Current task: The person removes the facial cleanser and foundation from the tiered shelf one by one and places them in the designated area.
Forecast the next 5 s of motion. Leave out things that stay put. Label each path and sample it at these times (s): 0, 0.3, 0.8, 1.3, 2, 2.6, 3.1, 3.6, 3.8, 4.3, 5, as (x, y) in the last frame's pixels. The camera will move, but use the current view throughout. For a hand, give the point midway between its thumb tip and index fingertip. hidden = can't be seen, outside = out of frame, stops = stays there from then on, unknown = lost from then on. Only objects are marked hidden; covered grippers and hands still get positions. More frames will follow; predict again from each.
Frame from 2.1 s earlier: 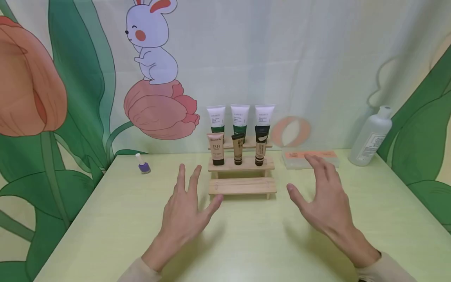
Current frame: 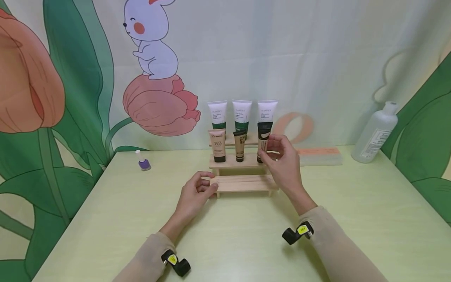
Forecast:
long black and beige foundation tube: (263, 143) (270, 137) (296, 131) (340, 127) (380, 147) (382, 170) (376, 177) (370, 182) (368, 183) (372, 184) (371, 187)
right hand: (260, 144) (266, 140) (289, 134) (330, 131) (366, 149) (369, 169) (365, 176) (361, 180) (360, 181) (363, 177) (354, 158)

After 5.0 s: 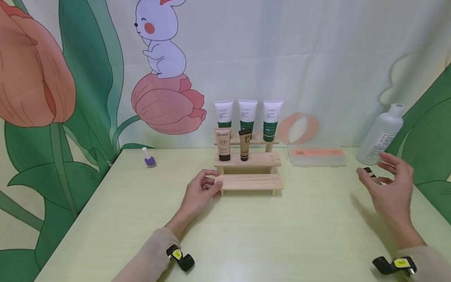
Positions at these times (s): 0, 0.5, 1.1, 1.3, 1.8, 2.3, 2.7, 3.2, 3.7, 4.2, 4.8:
small tan foundation tube: (245, 145) (245, 145) (245, 145) (245, 145) (245, 145) (245, 146) (248, 142) (263, 139) (287, 135) (308, 132) (339, 140)
right hand: (358, 160) (311, 144) (265, 141) (255, 141) (246, 141) (243, 142) (246, 140) (260, 137) (282, 132) (302, 128) (330, 136)

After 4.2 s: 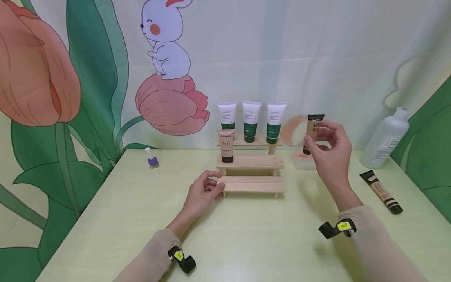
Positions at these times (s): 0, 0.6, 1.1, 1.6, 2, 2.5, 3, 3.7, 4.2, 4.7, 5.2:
small tan foundation tube: (312, 134) (343, 143) (355, 165) (355, 183) (353, 185) (349, 189) stops
right hand: (306, 131) (335, 138) (345, 159) (346, 174) (344, 176) (340, 181) (339, 183) (348, 175) (336, 162) (299, 148) (272, 145)

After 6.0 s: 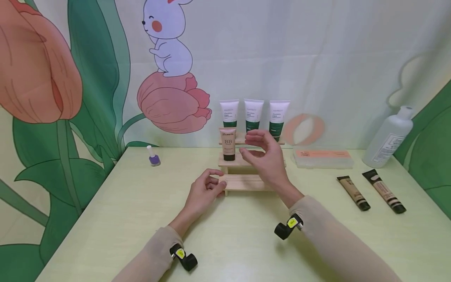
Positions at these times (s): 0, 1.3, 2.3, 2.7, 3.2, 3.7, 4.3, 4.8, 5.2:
pink BB cream tube: (228, 144) (228, 144) (248, 136) (267, 133) (293, 130) (311, 140) (318, 161) (322, 173) (318, 183)
right hand: (243, 141) (228, 141) (247, 134) (265, 132) (289, 128) (305, 136) (311, 156) (314, 167) (310, 175)

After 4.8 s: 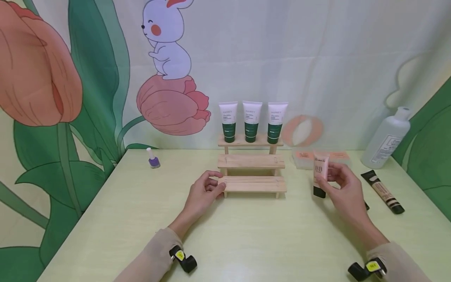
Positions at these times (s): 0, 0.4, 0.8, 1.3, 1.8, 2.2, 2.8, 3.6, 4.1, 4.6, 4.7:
pink BB cream tube: (321, 174) (316, 184) (315, 187) (314, 190) (314, 191) stops
right hand: (312, 168) (309, 176) (307, 178) (306, 180) (307, 181) (310, 180) (315, 172) (291, 134) (277, 126) (273, 126) (273, 126)

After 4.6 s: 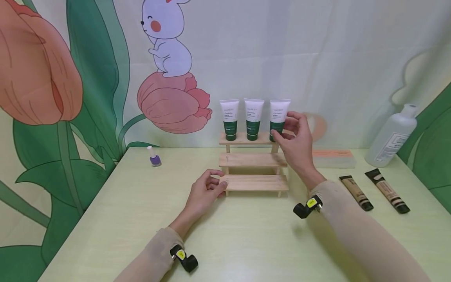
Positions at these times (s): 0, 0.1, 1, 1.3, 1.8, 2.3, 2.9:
white and green facial cleanser tube: (278, 121) (278, 121) (295, 120) (311, 122) (343, 127) (377, 133) (411, 153)
right hand: (275, 124) (275, 124) (290, 124) (304, 125) (333, 129) (365, 136) (395, 156)

